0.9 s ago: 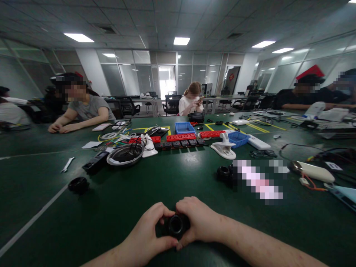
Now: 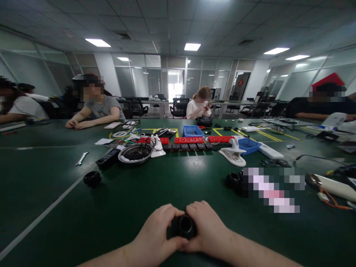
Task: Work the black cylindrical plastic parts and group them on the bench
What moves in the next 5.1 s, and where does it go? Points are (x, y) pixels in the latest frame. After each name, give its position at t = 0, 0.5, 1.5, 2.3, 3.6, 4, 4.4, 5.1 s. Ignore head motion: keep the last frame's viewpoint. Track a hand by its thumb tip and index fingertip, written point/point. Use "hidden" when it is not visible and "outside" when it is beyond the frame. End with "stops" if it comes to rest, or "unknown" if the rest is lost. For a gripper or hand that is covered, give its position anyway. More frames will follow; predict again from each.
left hand: (182, 242)/(184, 222) (182, 248)/(186, 221) (183, 248)/(182, 218) (184, 246)/(185, 217) (180, 243)/(186, 219) (181, 235)/(181, 219) (180, 241)/(184, 221) (180, 241)/(182, 221)
right hand: (181, 251)/(188, 224) (192, 245)/(184, 229) (189, 243)/(185, 226) (190, 242)/(185, 227) (188, 248)/(184, 228) (176, 245)/(188, 221) (191, 245)/(186, 227) (189, 247)/(183, 225)

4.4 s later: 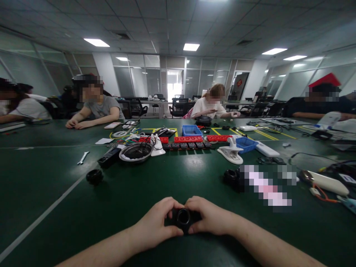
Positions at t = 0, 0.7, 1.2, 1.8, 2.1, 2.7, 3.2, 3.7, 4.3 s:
right hand: (190, 237)/(185, 221) (188, 238)/(182, 219) (177, 239)/(185, 213) (182, 242)/(188, 218) (179, 241)/(182, 214) (177, 247)/(187, 219) (186, 243)/(189, 222) (189, 240)/(182, 220) (184, 245)/(181, 213)

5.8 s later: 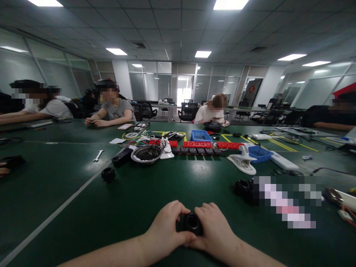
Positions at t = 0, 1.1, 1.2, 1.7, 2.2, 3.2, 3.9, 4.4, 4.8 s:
black threaded plastic cylinder: (192, 221) (194, 223) (195, 225) (194, 221) (194, 222) (193, 219) (177, 206) (123, 183) (122, 179)
black plastic ring nut: (192, 224) (194, 226) (194, 228) (193, 224) (194, 225) (193, 222) (204, 206) (199, 211) (199, 212)
left hand: (193, 239)/(188, 218) (190, 237)/(195, 217) (190, 239)/(196, 219) (190, 234)/(192, 219) (190, 235)/(192, 219) (190, 235)/(189, 215) (180, 217)/(178, 203) (132, 186)/(121, 185) (136, 198)/(129, 196)
right hand: (185, 246)/(195, 223) (195, 249)/(188, 222) (199, 246)/(194, 229) (186, 248)/(195, 221) (191, 248)/(198, 226) (190, 250)/(192, 215) (198, 212)/(200, 196) (196, 218)/(191, 196) (195, 218)/(192, 195)

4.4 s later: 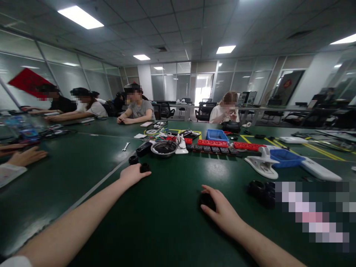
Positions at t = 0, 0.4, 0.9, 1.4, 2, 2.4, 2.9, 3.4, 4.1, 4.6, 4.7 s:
black plastic ring nut: (207, 201) (208, 201) (207, 202) (206, 201) (178, 181) (146, 154) (141, 152) (142, 159) (142, 161) stops
left hand: (151, 172)/(142, 170) (154, 182)/(149, 180) (161, 180)/(157, 176) (216, 214)/(216, 193) (180, 188)/(183, 178) (149, 158)/(149, 150) (144, 156)/(144, 146) (145, 162)/(147, 154) (148, 162)/(149, 155) (162, 167)/(168, 162) (171, 184)/(177, 165)
right hand: (205, 206)/(202, 187) (204, 206)/(203, 186) (206, 199)/(204, 186) (219, 191)/(216, 184) (212, 194)/(210, 198) (210, 193)/(209, 198) (208, 193)/(209, 200) (207, 194)/(208, 200) (207, 195)/(208, 202) (218, 187)/(209, 193) (220, 185)/(215, 173)

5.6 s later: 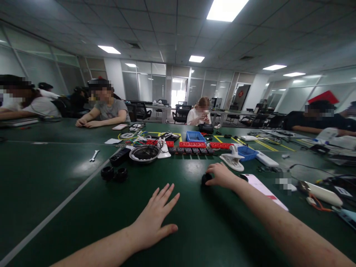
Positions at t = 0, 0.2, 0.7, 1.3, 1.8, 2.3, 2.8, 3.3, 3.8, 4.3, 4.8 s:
black cylindrical fitting with nut: (207, 179) (188, 201) (187, 208) (187, 208) (187, 208) (187, 208) (187, 206) (186, 204) (188, 205) (188, 206) (186, 203)
left hand: (178, 227)/(181, 194) (173, 214)/(177, 190) (166, 202)/(173, 187) (178, 196)/(171, 170) (173, 184)/(177, 194) (186, 214)/(185, 181) (188, 222)/(189, 201) (186, 218)/(187, 199) (188, 218)/(190, 199) (187, 219)/(191, 200) (186, 214)/(184, 199)
right hand: (207, 184)/(205, 175) (191, 212)/(184, 194) (199, 182)/(194, 187) (203, 181)/(195, 184) (202, 180)/(199, 193) (198, 201)/(191, 191) (192, 224)/(190, 210) (187, 224)/(184, 203) (186, 224)/(189, 206) (193, 217)/(187, 207) (183, 221)/(185, 201)

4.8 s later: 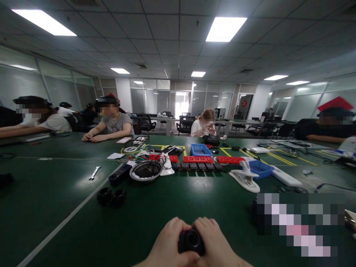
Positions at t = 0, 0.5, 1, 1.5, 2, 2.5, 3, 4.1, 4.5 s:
black cylindrical fitting with nut: (192, 241) (194, 243) (195, 242) (195, 243) (194, 242) (198, 250) (197, 254) (196, 252) (195, 250)
left hand: (193, 259)/(190, 235) (194, 262)/(193, 237) (193, 261)/(199, 236) (191, 261)/(199, 235) (203, 259)/(193, 235) outside/(200, 245) outside/(200, 244) outside/(195, 247) outside/(197, 245)
right hand: outside/(191, 236) outside/(195, 240) outside/(195, 244) outside/(193, 243) (192, 245)/(196, 240) (194, 266)/(197, 251) outside/(194, 254) outside/(201, 251) outside/(193, 253)

